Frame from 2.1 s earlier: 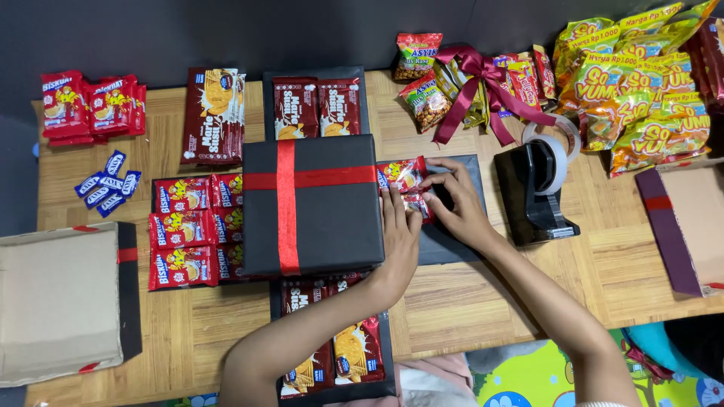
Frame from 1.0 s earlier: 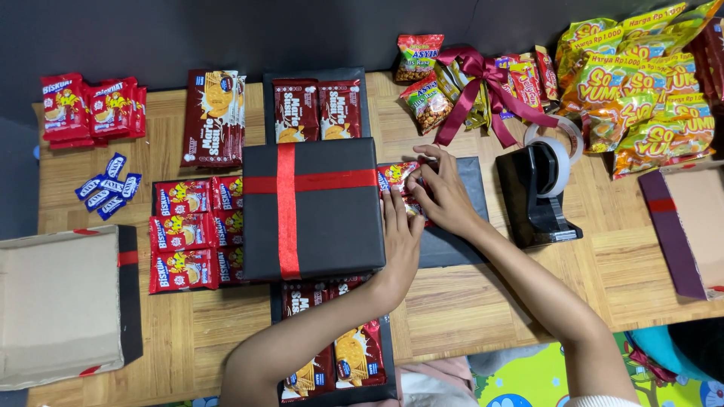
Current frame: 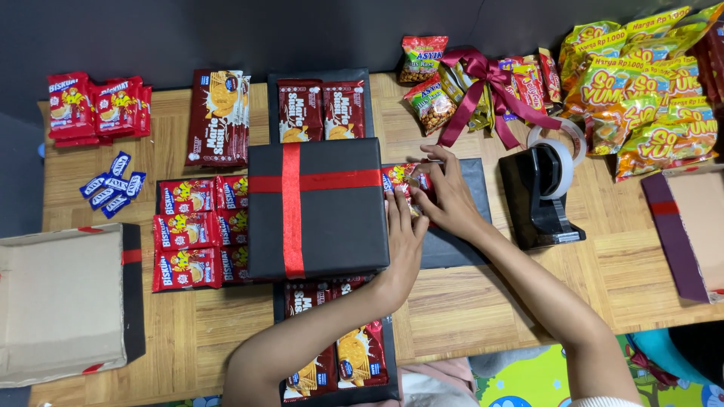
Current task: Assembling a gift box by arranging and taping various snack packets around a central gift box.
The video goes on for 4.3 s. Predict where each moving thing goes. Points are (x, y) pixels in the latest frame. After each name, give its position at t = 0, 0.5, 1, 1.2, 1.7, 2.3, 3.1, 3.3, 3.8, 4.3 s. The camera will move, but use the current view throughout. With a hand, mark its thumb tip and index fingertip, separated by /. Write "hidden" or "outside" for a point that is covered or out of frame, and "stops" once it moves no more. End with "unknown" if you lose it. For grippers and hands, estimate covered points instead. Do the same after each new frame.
red Biskuat snack packet: (69, 104) (69, 104) (69, 104) (69, 104) (69, 104) (69, 104) (69, 104) (69, 104) (69, 104) (60, 116)
left hand: (417, 226)/(409, 222) (418, 226)/(409, 223) (417, 224)/(409, 222) (416, 223)/(409, 222) (417, 226)/(410, 207) (418, 228)/(419, 202) (152, 183)/(183, 147) outside (35, 150)/(57, 139) (30, 150)/(59, 133)
right hand: (413, 188)/(415, 173) (431, 184)/(413, 187) (431, 185)/(417, 195) (431, 185)/(416, 193) (433, 186)/(415, 190) (431, 186)/(414, 197) (424, 184)/(416, 185) (427, 188)/(419, 189) (431, 193)/(426, 184) (428, 195)/(423, 181)

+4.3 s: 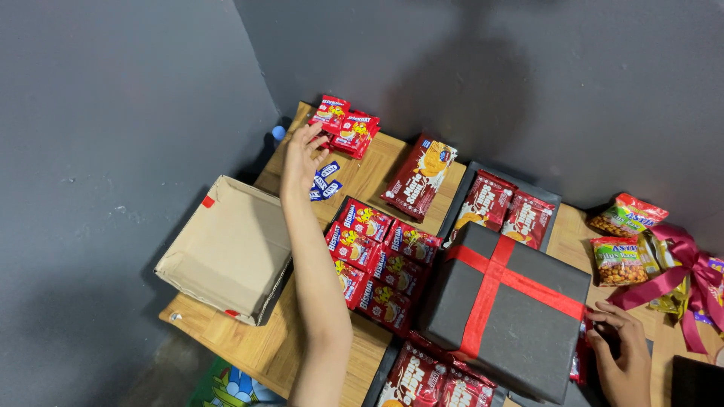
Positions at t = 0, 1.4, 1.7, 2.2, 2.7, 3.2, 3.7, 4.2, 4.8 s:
red Biskuat snack packet: (329, 114) (505, 295) (605, 364) outside (607, 391) outside (590, 400) (606, 394) (588, 388)
left hand: (304, 129)/(318, 123) (496, 323)/(521, 250) (564, 370)/(642, 332) outside outside outside outside/(593, 391) outside (580, 403)/(618, 384)
right hand: (592, 336)/(593, 318) (600, 336)/(602, 321) (632, 346)/(615, 336) outside (602, 383)/(622, 381) outside/(626, 381) outside/(614, 385) (601, 393)/(608, 382) (584, 397)/(598, 373)

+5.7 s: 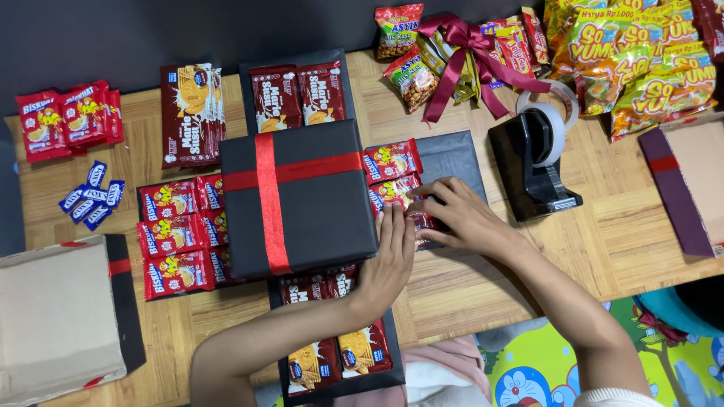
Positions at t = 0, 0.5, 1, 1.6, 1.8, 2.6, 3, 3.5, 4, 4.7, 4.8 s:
strip of clear tape: hidden hidden hidden hidden hidden (569, 207) (557, 215) (547, 223) (414, 206) hidden hidden
left hand: (410, 240)/(409, 215) (405, 249)/(402, 227) (408, 250)/(402, 230) (410, 243)/(401, 230) (409, 243)/(399, 231) (402, 252)/(400, 231) (407, 246)/(398, 233) (410, 248)/(401, 233) (411, 250)/(404, 234) (406, 258)/(402, 239) (406, 258)/(403, 239)
right hand: (417, 234)/(413, 211) (415, 231)/(419, 220) (509, 192)/(507, 180) (557, 181)/(561, 186) (561, 181)/(564, 188) (578, 215)/(577, 219) (564, 213)/(557, 215) (555, 223)/(547, 227) (419, 205)/(419, 200) (414, 227)/(410, 218) (413, 229)/(409, 218)

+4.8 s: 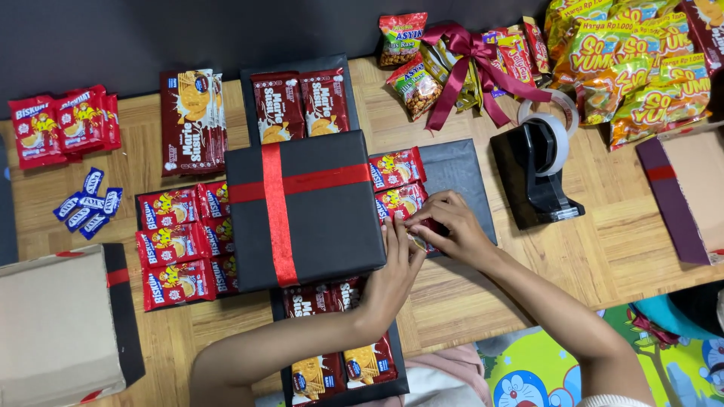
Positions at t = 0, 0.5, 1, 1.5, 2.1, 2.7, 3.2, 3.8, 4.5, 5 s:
left hand: (405, 262)/(403, 243) (403, 264)/(404, 243) (411, 260)/(403, 244) (410, 260)/(402, 242) (411, 258)/(404, 243) (413, 253)/(408, 235) (411, 252)/(407, 231) stops
right hand: (414, 234)/(409, 223) (414, 232)/(410, 216) (414, 229)/(412, 197) (411, 227)/(406, 212) (412, 228)/(411, 219) (413, 227)/(409, 206) (413, 227)/(410, 205) (419, 225)/(412, 204) (428, 228)/(417, 204) (428, 226)/(419, 202)

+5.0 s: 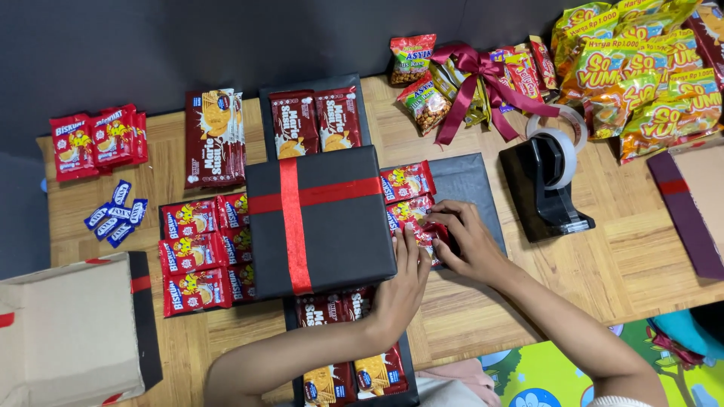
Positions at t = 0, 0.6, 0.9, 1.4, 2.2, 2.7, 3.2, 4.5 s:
strip of clear tape: hidden hidden hidden hidden (575, 225) (563, 248) (437, 264) (431, 265)
left hand: (416, 273)/(415, 243) (416, 275)/(415, 249) (413, 276)/(418, 247) (441, 315)/(460, 299) (438, 316)/(456, 301) (432, 302)/(446, 288) (401, 294)/(415, 260) (399, 285)/(417, 253)
right hand: (436, 242)/(428, 218) (438, 244)/(430, 218) (446, 239)/(441, 212) (580, 206)/(571, 206) (583, 238)/(580, 252) (576, 244)/(568, 246) (441, 274)/(446, 246) (444, 276)/(437, 269)

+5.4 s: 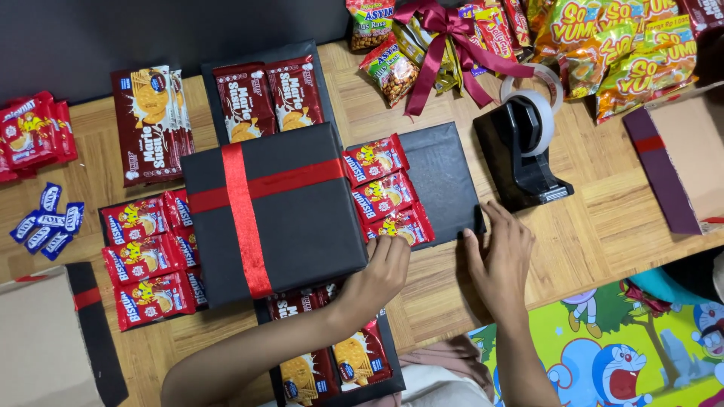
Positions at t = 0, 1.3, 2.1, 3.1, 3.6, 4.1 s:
red Biskuat snack packet: (399, 228) (397, 227) (389, 248) stops
black gift box flap: (429, 187) (433, 182) (421, 202) stops
left hand: (397, 253)/(396, 239) (417, 253)/(429, 237) (385, 314)/(387, 329) outside/(9, 172) outside/(15, 160) outside/(29, 161)
right hand: (467, 231)/(480, 204) (469, 233)/(471, 222) (386, 236)/(381, 189) (371, 228)/(355, 191) (366, 231)/(354, 195) (365, 230)/(353, 190)

